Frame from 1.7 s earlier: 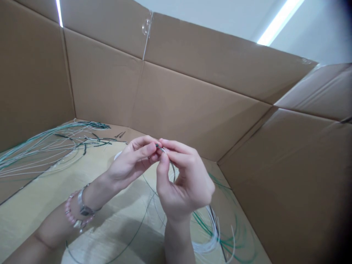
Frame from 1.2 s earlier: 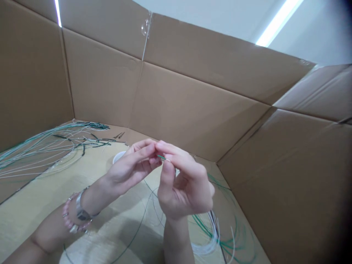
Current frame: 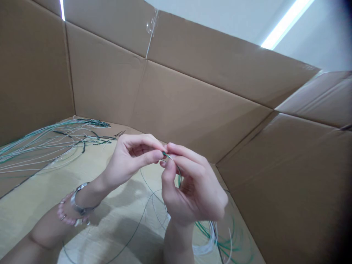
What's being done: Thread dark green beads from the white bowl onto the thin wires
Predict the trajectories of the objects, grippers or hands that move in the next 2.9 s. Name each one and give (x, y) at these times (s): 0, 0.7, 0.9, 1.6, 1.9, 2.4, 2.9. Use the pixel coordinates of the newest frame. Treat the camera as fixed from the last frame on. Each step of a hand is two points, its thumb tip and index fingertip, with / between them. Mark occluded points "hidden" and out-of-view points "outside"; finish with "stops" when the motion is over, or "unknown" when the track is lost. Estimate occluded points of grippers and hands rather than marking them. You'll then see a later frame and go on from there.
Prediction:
pair of thin green and white wires: (172, 159) (163, 157) (164, 153) (161, 153) (159, 154) (165, 166) (154, 146)
dark green bead: (164, 153) (160, 156) (158, 152) (157, 152) (157, 154) (153, 152) hidden
left hand: (164, 153)/(167, 153) (156, 156)/(163, 159) (153, 150)/(160, 153) (152, 152)/(159, 154) (151, 153)/(158, 154) (151, 149)/(150, 154) (136, 128)/(135, 132)
right hand: (169, 156)/(166, 158) (164, 160)/(161, 162) (170, 156)/(165, 154) (168, 156)/(163, 154) (165, 157)/(159, 153) (156, 153)/(154, 151) (154, 161)/(156, 152)

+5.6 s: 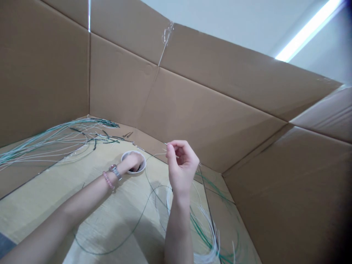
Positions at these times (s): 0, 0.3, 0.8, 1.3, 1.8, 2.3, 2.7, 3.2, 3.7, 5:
pair of thin green and white wires: (167, 146) (167, 146) (165, 145) (165, 143) (170, 156) (172, 162) (170, 163) (172, 159) (173, 160) (174, 156)
dark green bead: hidden hidden hidden (155, 140) (164, 149) (165, 150) (165, 150) (168, 155) (169, 156) (170, 153)
left hand: (144, 169)/(144, 165) (142, 169)/(141, 165) (148, 152)/(145, 153) (154, 142)/(154, 142) (166, 151)/(166, 146) (168, 153)/(166, 150) (168, 154)/(163, 150) (171, 160)/(166, 157) (174, 162)/(168, 157) (169, 155)/(172, 155)
right hand: (170, 144)/(167, 148) (169, 145)/(167, 148) (166, 144)/(164, 146) (166, 143)/(164, 147) (169, 160)/(170, 160) (171, 163)/(173, 162) (170, 165)/(170, 165) (172, 161)/(172, 160) (173, 161)/(172, 163) (174, 160)/(172, 158)

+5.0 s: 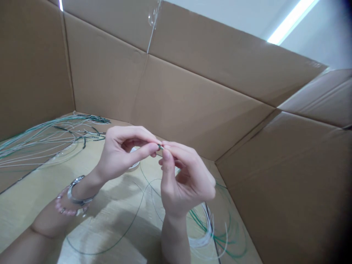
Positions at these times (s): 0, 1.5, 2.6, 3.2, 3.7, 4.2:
pair of thin green and white wires: (163, 148) (158, 145) (165, 137) (162, 146) (172, 146) (166, 146)
dark green bead: (159, 146) (164, 153) hidden hidden hidden hidden
left hand: (159, 147)/(162, 148) (144, 131)/(143, 135) (144, 148)/(139, 148) unknown
right hand: (164, 153)/(161, 150) (163, 154)/(162, 156) (167, 137)/(165, 141) (158, 148)/(155, 151) (164, 145)/(161, 147) (165, 152)/(168, 149)

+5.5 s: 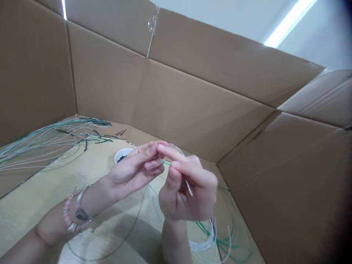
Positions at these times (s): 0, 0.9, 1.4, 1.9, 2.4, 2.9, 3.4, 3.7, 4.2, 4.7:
pair of thin green and white wires: (169, 164) (168, 167) (173, 155) (167, 151) (167, 153) (170, 156) (164, 152) (164, 151) (162, 148) (159, 145)
dark green bead: hidden (160, 146) (160, 146) (161, 148) (164, 153) (157, 145) (158, 146) (158, 146) (159, 147) (161, 147)
left hand: (160, 143)/(163, 146) (161, 145)/(164, 146) (160, 145)/(163, 147) (162, 144)/(165, 147) (164, 151)/(166, 151) (158, 144)/(160, 145) (159, 145)/(162, 148) (160, 146)/(162, 148) (161, 148)/(162, 145) (153, 136)/(150, 140)
right hand: (172, 167)/(175, 159) (170, 167)/(169, 164) (176, 157)/(178, 153) (166, 152)/(167, 150) (166, 154)/(165, 152) (191, 168)/(177, 157) (169, 153)/(167, 160) (167, 154)/(165, 160) (163, 150)/(162, 149) (162, 148)/(163, 151)

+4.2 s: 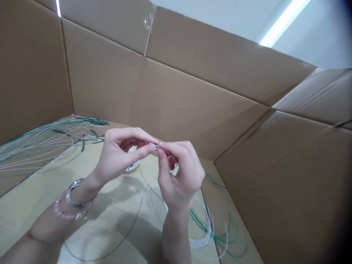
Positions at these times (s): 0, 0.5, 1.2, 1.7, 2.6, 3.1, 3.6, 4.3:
pair of thin green and white wires: (159, 147) (156, 144) (158, 138) (164, 136) (173, 148) (165, 148) stops
dark green bead: hidden hidden hidden hidden hidden (153, 140) (156, 144) (158, 147)
left hand: (158, 147)/(159, 144) (150, 134)/(147, 139) (153, 135)/(150, 139) (136, 162)/(132, 160) (149, 140)/(149, 139) (155, 139)/(156, 136) (156, 141)/(156, 140) (161, 147)/(158, 142)
right hand: (160, 149)/(159, 147) (159, 147)/(160, 149) (159, 139)/(159, 148) (163, 137)/(162, 143) (163, 142)/(162, 145) (168, 153)/(170, 152) (168, 153)/(170, 154) (169, 153)/(167, 155)

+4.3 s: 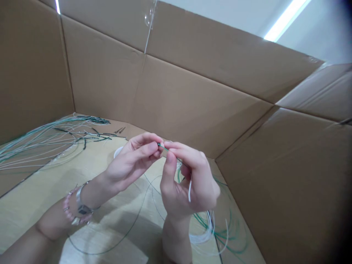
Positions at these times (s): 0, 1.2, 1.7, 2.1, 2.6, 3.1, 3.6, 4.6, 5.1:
pair of thin green and white wires: (166, 148) (167, 149) (164, 150) (172, 154) (161, 146) (161, 146) (161, 146) (155, 138) (147, 131)
left hand: (161, 145)/(159, 140) (160, 145)/(162, 143) (160, 149)/(162, 150) (158, 149)/(155, 145) (153, 144)/(153, 139) (152, 145)/(154, 141) (153, 145)/(155, 140) (137, 126)/(133, 119) (117, 104)/(107, 100)
right hand: (170, 150)/(168, 152) (168, 151)/(167, 156) (170, 151)/(164, 152) (180, 163)/(177, 143) (167, 148)/(165, 153) (166, 147)/(164, 153) (166, 149)/(164, 154) (163, 148)/(163, 149) (161, 150)/(162, 147)

